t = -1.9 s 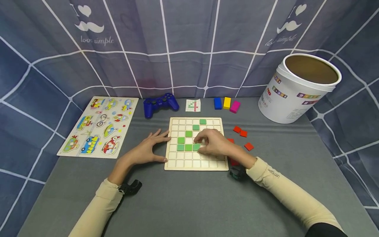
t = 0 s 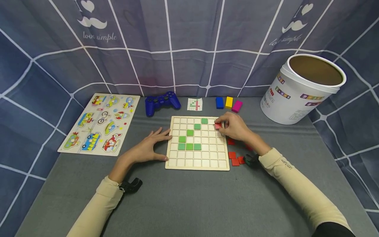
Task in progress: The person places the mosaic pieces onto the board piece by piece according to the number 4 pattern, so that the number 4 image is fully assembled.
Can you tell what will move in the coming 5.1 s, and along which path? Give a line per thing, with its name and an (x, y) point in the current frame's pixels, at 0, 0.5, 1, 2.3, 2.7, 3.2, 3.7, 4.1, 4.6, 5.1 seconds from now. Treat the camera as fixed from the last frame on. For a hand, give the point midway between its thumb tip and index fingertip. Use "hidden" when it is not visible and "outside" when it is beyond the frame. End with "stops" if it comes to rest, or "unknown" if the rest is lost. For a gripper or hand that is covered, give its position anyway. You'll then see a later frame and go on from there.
red square mosaic tile: (218, 126) (206, 127) stops
red square mosaic tile: (231, 142) (231, 142) (231, 142) (230, 137) (215, 134) (205, 133) stops
red square mosaic tile: (245, 133) (245, 133) (245, 133) (245, 133) (245, 133) (245, 133) (245, 133) (245, 133) (244, 132) (226, 131)
right hand: (216, 127) (205, 127) (204, 127) (230, 139) (214, 135) (205, 133) (215, 131) (241, 132) (244, 134) (225, 132)

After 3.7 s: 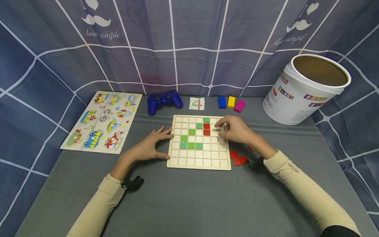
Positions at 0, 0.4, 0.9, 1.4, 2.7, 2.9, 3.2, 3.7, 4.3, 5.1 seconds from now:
red square mosaic tile: (247, 132) (247, 132) (246, 132) (228, 131) (207, 139) stops
red square mosaic tile: (252, 149) (252, 149) (252, 149) (252, 149) hidden hidden hidden (253, 146) (247, 144) (218, 146)
right hand: (217, 131) (243, 132) (246, 134) (227, 132) (211, 139) (220, 142) (233, 149) (254, 149) (248, 147) (219, 148)

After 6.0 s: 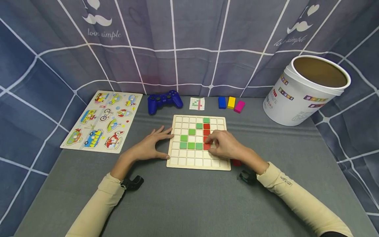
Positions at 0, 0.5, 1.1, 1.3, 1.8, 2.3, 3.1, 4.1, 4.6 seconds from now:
red square mosaic tile: (244, 161) (244, 161) (244, 161) (245, 161) (249, 159) (227, 152) (207, 151) stops
right hand: (206, 148) (216, 147) (245, 161) (244, 163) (248, 160) (225, 154) (206, 153) (208, 153) (235, 157)

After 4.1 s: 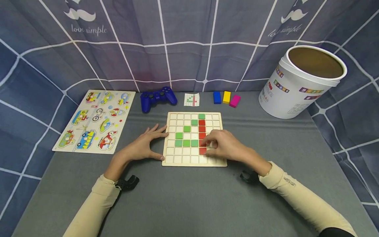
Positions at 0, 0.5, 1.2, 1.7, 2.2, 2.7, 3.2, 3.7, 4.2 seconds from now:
red square mosaic tile: (233, 159) (233, 159) (233, 159) (218, 158) (206, 159) stops
red square mosaic tile: (230, 151) (230, 151) (230, 151) (230, 151) (230, 151) (230, 151) (230, 151) (230, 148) (213, 143)
right hand: (203, 151) (231, 153) (233, 161) (218, 160) (205, 161) (202, 162) (222, 153) (230, 150) (212, 145)

